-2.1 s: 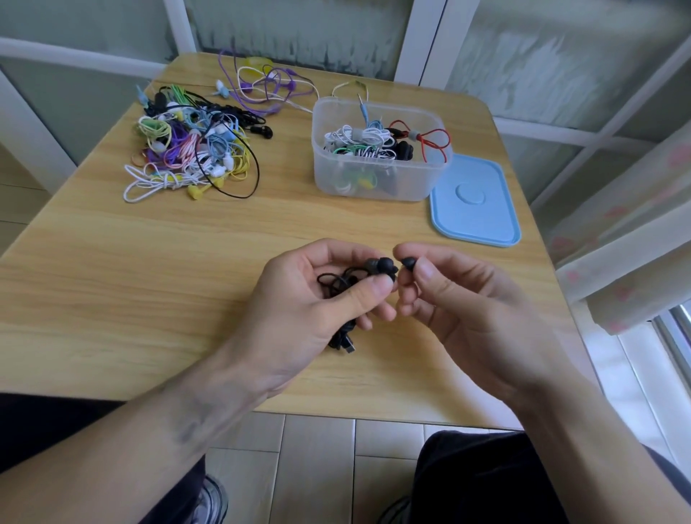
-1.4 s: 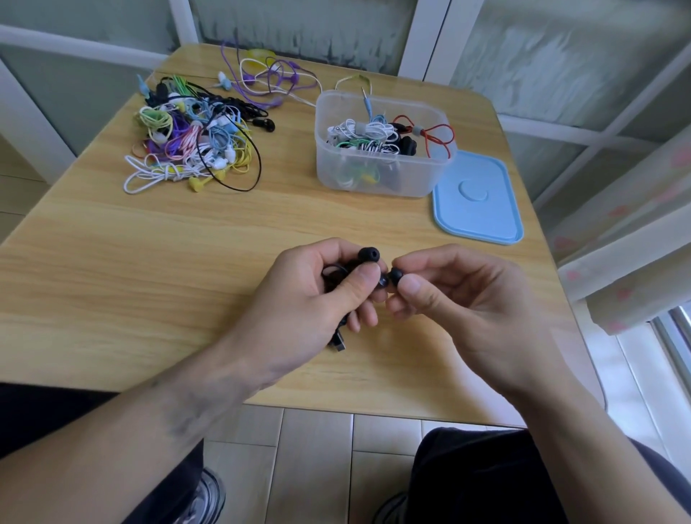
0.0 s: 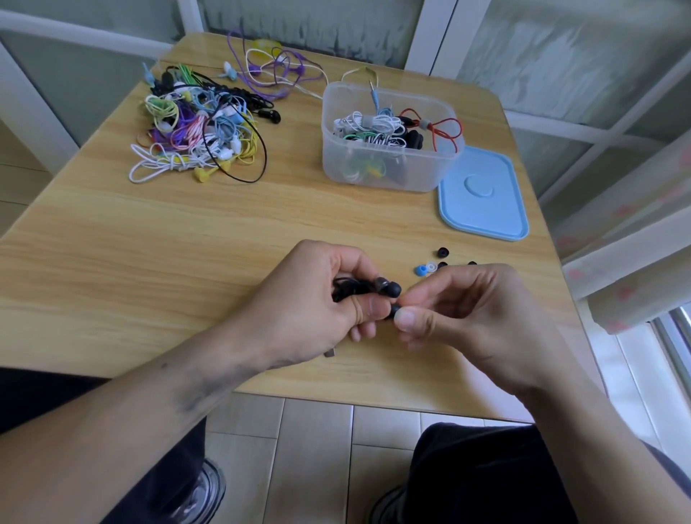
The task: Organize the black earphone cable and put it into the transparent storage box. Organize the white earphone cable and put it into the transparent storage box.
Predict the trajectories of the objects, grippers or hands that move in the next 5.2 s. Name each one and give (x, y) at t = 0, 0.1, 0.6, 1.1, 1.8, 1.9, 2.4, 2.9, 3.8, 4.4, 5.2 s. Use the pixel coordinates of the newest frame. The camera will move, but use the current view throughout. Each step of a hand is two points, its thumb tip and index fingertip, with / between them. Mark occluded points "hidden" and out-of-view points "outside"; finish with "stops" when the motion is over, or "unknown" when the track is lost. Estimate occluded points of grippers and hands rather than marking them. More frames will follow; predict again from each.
bundled black earphones: (352, 288) (348, 278) (355, 233) (354, 137) (345, 114) stops
black ear tip: (395, 310) (391, 293) hidden hidden hidden hidden hidden hidden hidden hidden hidden
bundled white earphones: (164, 162) (164, 162) (164, 162) (164, 162) (164, 162) (164, 162) hidden hidden (194, 126) (351, 314) (338, 317)
left hand: (389, 299)/(386, 298) (387, 287)/(385, 288) (366, 187)/(384, 179) (371, 87)/(364, 99) (240, 132)/(222, 96) (238, 140)/(222, 103) (221, 126)/(226, 79) (187, 137)/(179, 133) (220, 138)/(192, 139) (372, 284)/(390, 300) (380, 295)/(382, 281)
right hand: (400, 319)/(404, 315) (394, 302)/(399, 300) (456, 220)/(450, 229) (472, 199)/(466, 210) (458, 205)/(456, 214) (453, 207)/(451, 215) (440, 209)/(439, 217) (433, 215)/(432, 223) (439, 220)/(439, 228) (383, 276)/(373, 247) (480, 281)/(490, 279)

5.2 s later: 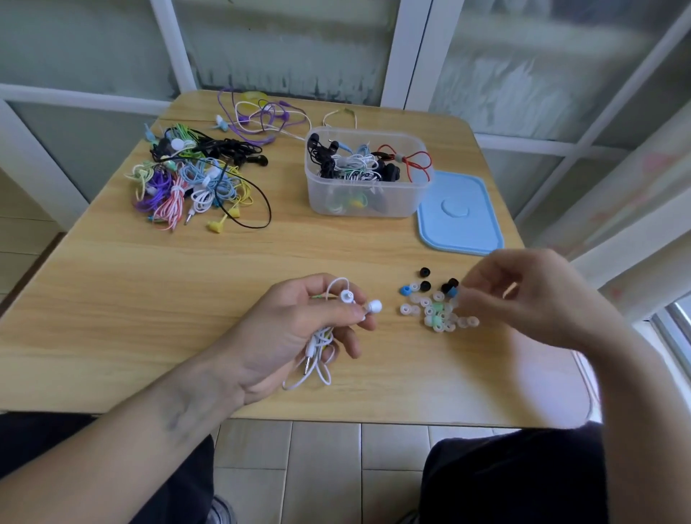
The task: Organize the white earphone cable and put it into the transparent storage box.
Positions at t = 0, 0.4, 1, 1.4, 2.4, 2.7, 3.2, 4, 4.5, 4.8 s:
bundled white earphones: (322, 341) (348, 353) (348, 347) (342, 351) (343, 354) (343, 356) (337, 356) (341, 357) stops
translucent white ear tip: hidden hidden (424, 298) (402, 308) (395, 307) (395, 310) (389, 314) (385, 314) (386, 314) (391, 316)
left hand: (363, 317)/(366, 305) (399, 327)/(403, 314) (396, 307)/(400, 301) (396, 305)/(397, 310) (388, 319)/(395, 304) (386, 316)/(393, 307) (381, 318)/(391, 312) (400, 319)/(395, 318) (393, 317)/(390, 312) (390, 316)/(389, 311)
right hand: (458, 297)/(467, 294) (454, 326)/(457, 317) (439, 317)/(438, 297) (409, 321)/(405, 301) (401, 318)/(396, 300) (401, 322)/(403, 309) (393, 323)/(398, 311) (401, 321)/(414, 301) (459, 317)/(462, 312) (459, 325)/(466, 319)

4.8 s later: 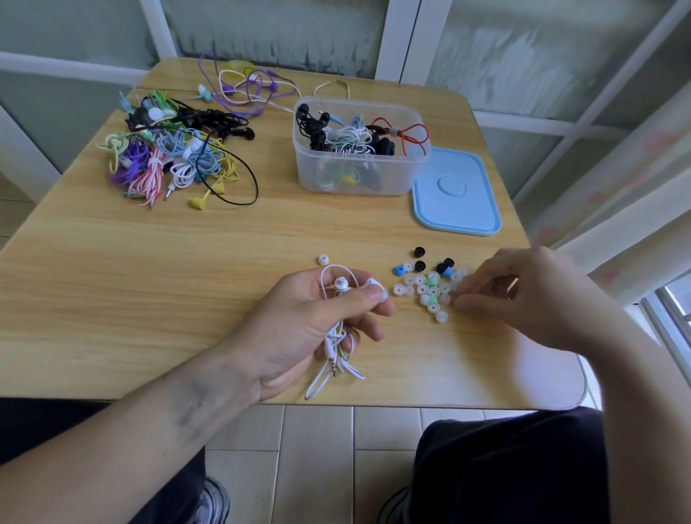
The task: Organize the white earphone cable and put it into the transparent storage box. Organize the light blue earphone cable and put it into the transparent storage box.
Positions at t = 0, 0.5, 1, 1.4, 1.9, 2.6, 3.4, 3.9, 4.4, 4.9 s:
bundled white earphones: (335, 339) (346, 327) (336, 337) (339, 303) (348, 301) (343, 307) (345, 315) (341, 290) (334, 189) (351, 101)
translucent white ear tip: (383, 295) (382, 295) (395, 314) (379, 310) (387, 320) (382, 336) (381, 361) (383, 322) hidden hidden
translucent white ear tip: hidden (441, 293) (397, 268) (390, 279) (386, 288) (381, 302) (381, 319) (374, 278) hidden hidden
left hand: (382, 295)/(382, 290) (355, 285)/(391, 293) (384, 300)/(388, 282) (377, 297)/(362, 280) (381, 302)/(358, 298) (377, 314)/(355, 309) (385, 324)/(354, 318) (379, 288)/(349, 287) (351, 150)/(363, 153) (366, 84)/(345, 95)
right hand: (454, 305)/(461, 299) (442, 301)/(446, 297) (408, 277)/(404, 266) (398, 290)/(394, 276) (394, 296)/(390, 287) (390, 311)/(387, 299) (385, 317)/(378, 309) (381, 286)/(383, 283) (404, 212)/(402, 201) (406, 212)/(403, 206)

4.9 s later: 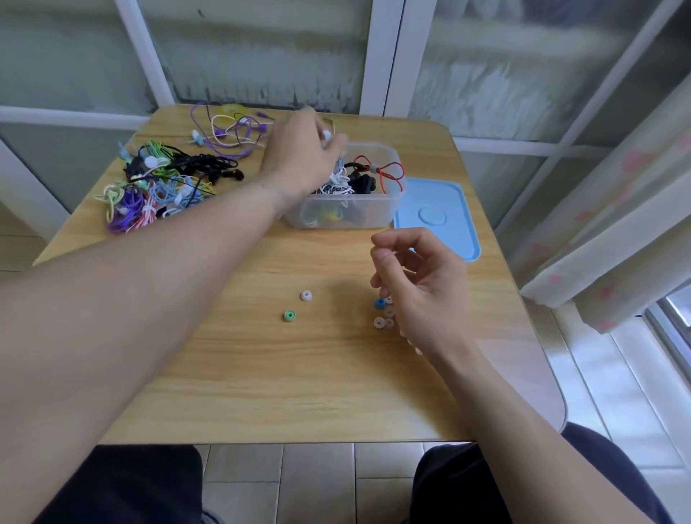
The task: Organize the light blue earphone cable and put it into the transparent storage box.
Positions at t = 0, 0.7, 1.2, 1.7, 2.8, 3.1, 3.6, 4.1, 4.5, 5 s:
bundled white earphones: (328, 146) (283, 158) (283, 158) (283, 158) (283, 158) (283, 158) (308, 109) (329, 169) (332, 175) (332, 175)
bundled light blue earphones: (177, 194) (177, 194) (174, 199) (143, 198) (278, 248) (241, 220) (205, 232) (234, 240) (276, 267) (306, 305)
left hand: (342, 129)/(324, 138) (185, 214)/(163, 180) (167, 183)/(162, 169) (142, 130)/(128, 169) (305, 257)/(296, 240) (260, 213)/(262, 217) (228, 219)/(246, 224) (258, 226)/(268, 234) (318, 273)/(326, 259) (346, 308)/(342, 306)
right hand: (380, 249)/(376, 245) (372, 254)/(369, 251) (367, 259)/(361, 257) (359, 260)/(353, 257) (300, 269)/(305, 225) (323, 163)/(314, 133) (320, 111)/(327, 106) (348, 162)/(352, 158) (325, 268)/(320, 249) (342, 336)/(349, 315)

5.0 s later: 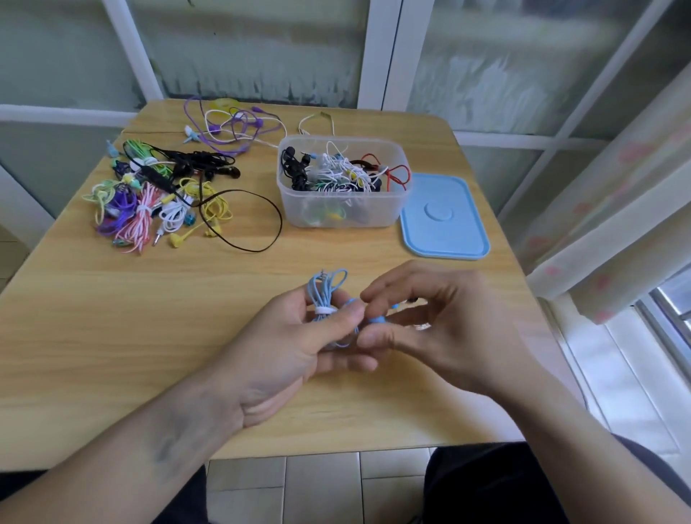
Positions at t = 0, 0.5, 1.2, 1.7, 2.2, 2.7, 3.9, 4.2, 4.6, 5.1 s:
bundled light blue earphones: (326, 309) (320, 308) (315, 301) (315, 306) (316, 311) (319, 325) (306, 310) (300, 305) (302, 305) (310, 318)
blue ear tip: (392, 303) (392, 303) (379, 284) (370, 303) (370, 315) (366, 330) (350, 306) (344, 296) (354, 295) (362, 316)
left hand: (366, 311)/(360, 308) (363, 321)/(356, 306) (357, 305)/(353, 292) (361, 310)/(349, 292) (361, 320)/(357, 303) (362, 335)/(352, 323) (354, 316)/(333, 310) (346, 301)/(329, 299) (351, 304)/(336, 301) (359, 323)/(349, 313)
right hand: (364, 340)/(368, 318) (397, 287)/(394, 287) (389, 289)/(382, 281) (378, 327)/(379, 308) (377, 322)/(376, 313) (372, 334)/(371, 328) (355, 319)/(347, 304) (355, 306)/(342, 303) (360, 312)/(354, 297) (368, 317)/(362, 311)

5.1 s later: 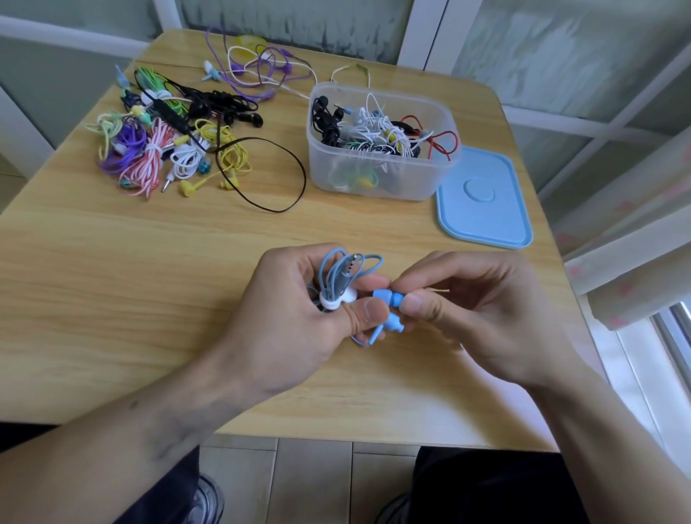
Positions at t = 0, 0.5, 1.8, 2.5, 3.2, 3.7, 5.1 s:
left hand: (394, 307)/(383, 293) (387, 311)/(381, 296) (394, 299)/(370, 290) (389, 317)/(390, 308) (386, 310)/(376, 301) (388, 299)/(385, 283) (394, 315)/(381, 307)
right hand: (405, 301)/(398, 293) (401, 311)/(401, 303) (408, 304)/(387, 292) (404, 308)/(390, 291) (403, 311)/(398, 311) (397, 291)/(395, 279) (401, 318)/(403, 310)

